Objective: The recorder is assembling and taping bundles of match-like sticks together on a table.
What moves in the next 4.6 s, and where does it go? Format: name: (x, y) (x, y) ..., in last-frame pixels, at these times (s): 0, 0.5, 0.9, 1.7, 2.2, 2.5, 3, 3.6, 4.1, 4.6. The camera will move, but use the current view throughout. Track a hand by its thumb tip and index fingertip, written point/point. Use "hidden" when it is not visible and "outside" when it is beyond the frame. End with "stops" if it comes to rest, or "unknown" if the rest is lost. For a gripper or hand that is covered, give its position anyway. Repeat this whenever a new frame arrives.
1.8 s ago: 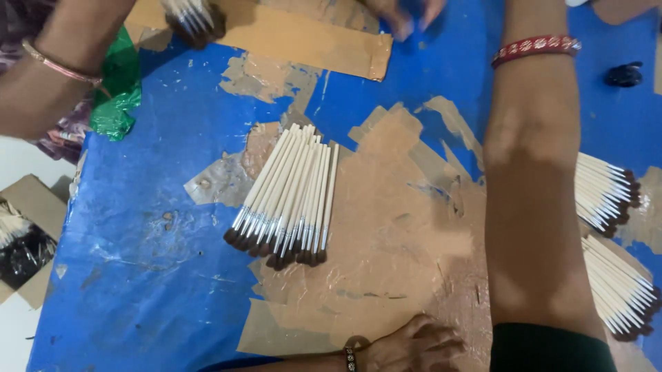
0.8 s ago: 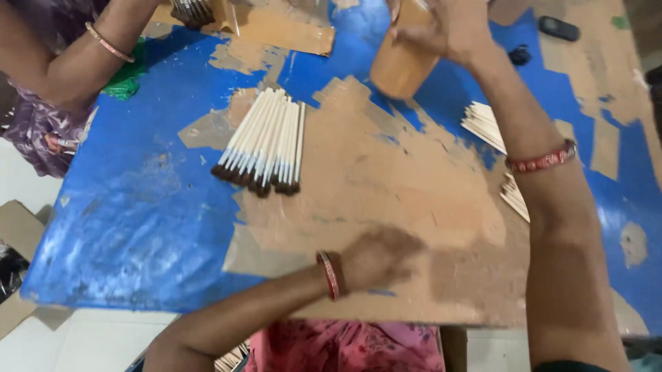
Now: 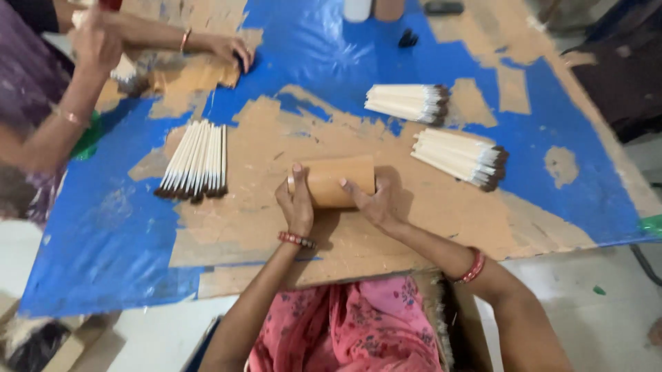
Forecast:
brown packing tape roll: (322, 184) (320, 175) (327, 166) (270, 312) (293, 305) (297, 367) (318, 329) (306, 206) (341, 32) (329, 10)
brown packing tape roll: (357, 179) (355, 180) (356, 174) (300, 265) (321, 252) (332, 304) (339, 239) (397, 210) (395, 226) (398, 229)
left hand: (297, 167)/(309, 172) (297, 166)/(309, 180) (296, 167)/(304, 187) (306, 345)/(302, 336) (333, 335)/(328, 338) outside (332, 348)/(332, 335) (305, 246)/(300, 236) (319, 61)/(321, 45) (337, 82)/(320, 63)
right hand: (344, 183)/(346, 182) (342, 185)/(346, 179) (342, 188)/(345, 179) (308, 292)/(312, 270) (318, 272)/(333, 256) (344, 362)/(358, 300) (350, 223)/(371, 231) (379, 242)/(397, 230) (385, 254)/(397, 234) (387, 257)/(404, 239)

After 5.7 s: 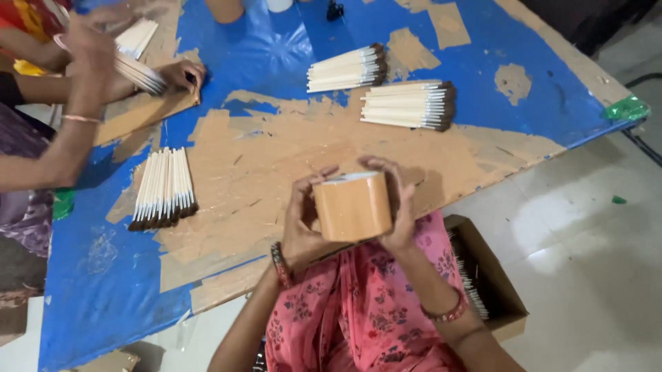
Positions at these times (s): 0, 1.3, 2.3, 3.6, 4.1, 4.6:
brown packing tape roll: (353, 207) (368, 214) (334, 214) (352, 235) (348, 240) (343, 239)
left hand: (357, 238)/(325, 179) (372, 235)/(357, 189) (337, 220)/(323, 205) (335, 262)/(325, 219) (332, 251)/(324, 229) (336, 247)/(323, 227)
right hand: (405, 185)/(369, 166) (434, 242)/(392, 190) (357, 226)/(363, 193) (419, 202)/(362, 198) (415, 213)/(360, 207) (397, 231)/(352, 211)

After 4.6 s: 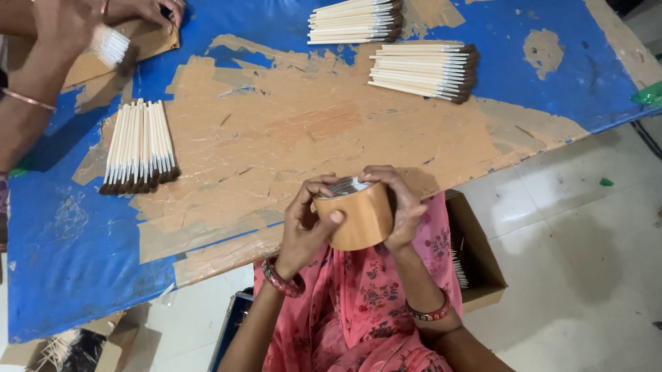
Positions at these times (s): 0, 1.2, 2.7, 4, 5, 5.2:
left hand: (346, 220)/(332, 197) (371, 233)/(344, 189) (347, 200)/(340, 197) (339, 214)/(347, 201) (321, 205)/(334, 209) (321, 203)/(331, 209)
right hand: (419, 211)/(367, 181) (400, 241)/(369, 181) (407, 223)/(362, 181) (403, 240)/(365, 188) (449, 201)/(383, 184) (447, 208)/(380, 184)

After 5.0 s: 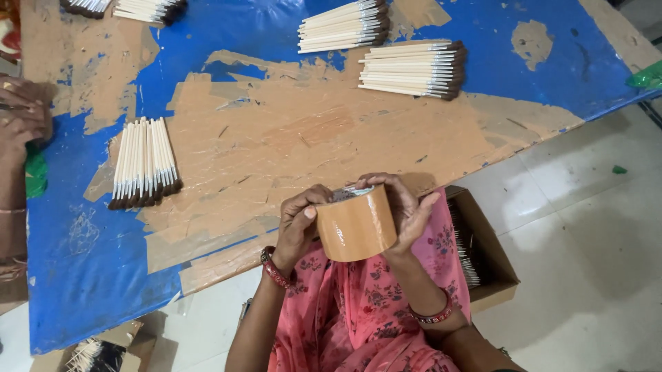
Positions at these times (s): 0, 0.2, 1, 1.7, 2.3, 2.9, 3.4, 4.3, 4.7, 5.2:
brown packing tape roll: (356, 222) (354, 221) (349, 213) (336, 219) (341, 219) (343, 220) (347, 176) (351, 210) stops
left hand: (314, 208)/(329, 212) (314, 206)/(326, 211) (322, 195)/(328, 197) (308, 186)/(324, 193) (321, 189)/(334, 185) (328, 190)/(337, 184) (301, 174)/(299, 163) (359, 235)/(341, 192) (355, 246)/(345, 202) (337, 218)/(343, 193)
right hand: (442, 197)/(376, 183) (441, 204)/(373, 184) (336, 218)/(350, 189) (338, 232)/(346, 208) (357, 233)/(360, 210) (360, 232)/(367, 209) (355, 190)/(357, 176) (396, 236)/(365, 183) (399, 239)/(366, 189) (406, 217)/(366, 182)

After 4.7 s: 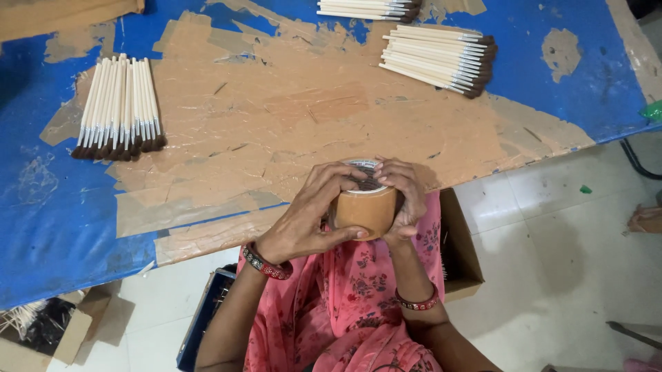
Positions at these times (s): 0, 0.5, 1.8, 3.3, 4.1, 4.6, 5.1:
brown packing tape roll: (364, 202) (367, 202) (357, 192) (357, 184) (356, 193) (344, 195) (334, 199)
left hand: (365, 238)/(360, 190) (352, 207)/(360, 180) (356, 155)/(349, 169) (346, 128)/(364, 146) (335, 146)/(347, 171) (305, 127)/(334, 172) (275, 109)/(314, 167)
right hand: (414, 236)/(381, 179) (424, 214)/(381, 172) (438, 159)/(369, 147) (378, 181)/(372, 140) (358, 188)/(369, 179) (368, 182)/(358, 177) (366, 186)/(348, 172)

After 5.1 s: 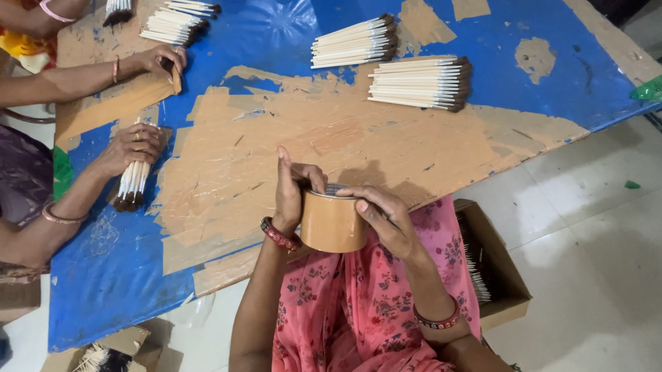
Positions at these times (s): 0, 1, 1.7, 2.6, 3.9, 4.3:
brown packing tape roll: (334, 219) (333, 214) (355, 213) stops
left hand: (275, 150)/(316, 194) (272, 145)/(306, 188) (339, 204)/(334, 200) (333, 206)/(334, 205) (340, 206)/(337, 207) (332, 202)/(339, 201)
right hand: (358, 203)/(343, 194) (363, 195)/(351, 188) (404, 231)/(380, 175) (424, 211)/(377, 167) (421, 221)/(368, 184) (418, 221)/(367, 184)

